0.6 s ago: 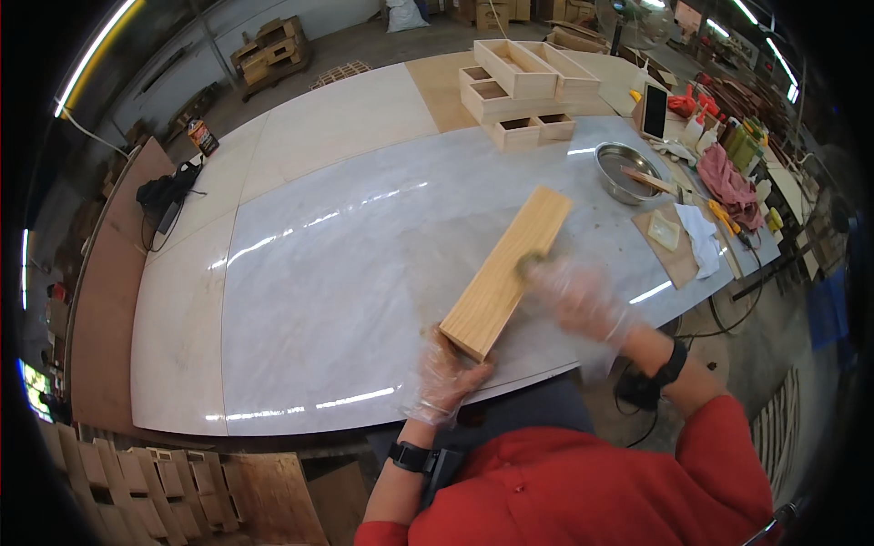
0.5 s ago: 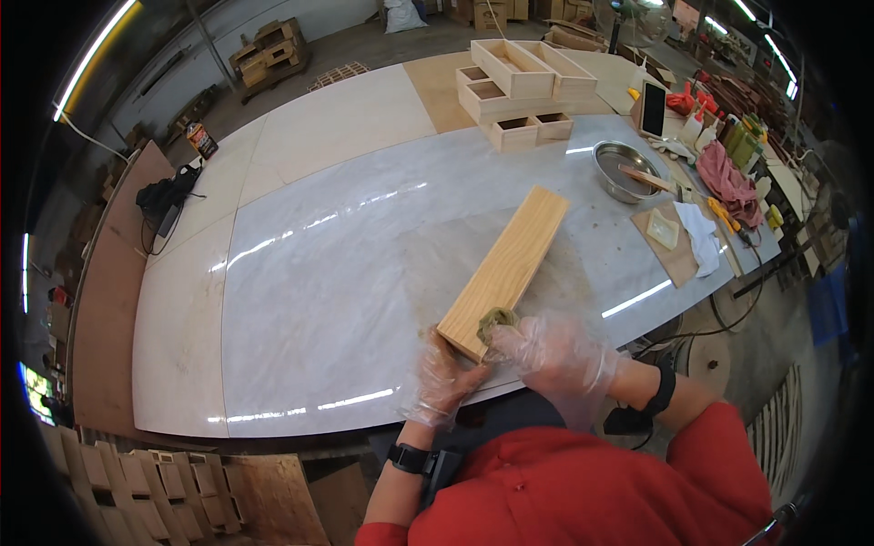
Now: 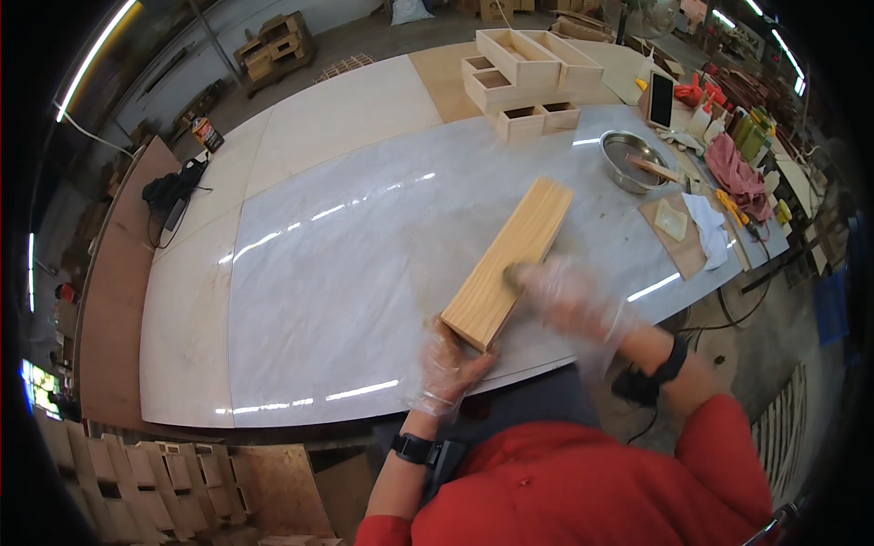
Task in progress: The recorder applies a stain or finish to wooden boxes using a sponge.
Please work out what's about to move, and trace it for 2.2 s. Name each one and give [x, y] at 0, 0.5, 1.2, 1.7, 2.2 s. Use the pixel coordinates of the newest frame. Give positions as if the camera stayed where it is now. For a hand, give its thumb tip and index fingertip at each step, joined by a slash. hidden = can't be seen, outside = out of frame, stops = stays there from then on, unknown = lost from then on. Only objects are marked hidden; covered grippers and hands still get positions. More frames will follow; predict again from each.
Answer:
long wooden box: [508, 263] [513, 252] [487, 256] [489, 202] [520, 212]
small greenish sponge: [515, 276] [454, 295] [500, 291] [472, 239] [498, 145]
left hand: [497, 343]/[461, 312] [499, 345]/[467, 305] [499, 339]/[444, 258] [514, 283]/[471, 233] [542, 277]/[498, 218]
right hand: [532, 294]/[520, 280] [493, 332]/[469, 304] [528, 318]/[512, 288] [518, 265]/[482, 238] [515, 201]/[508, 179]

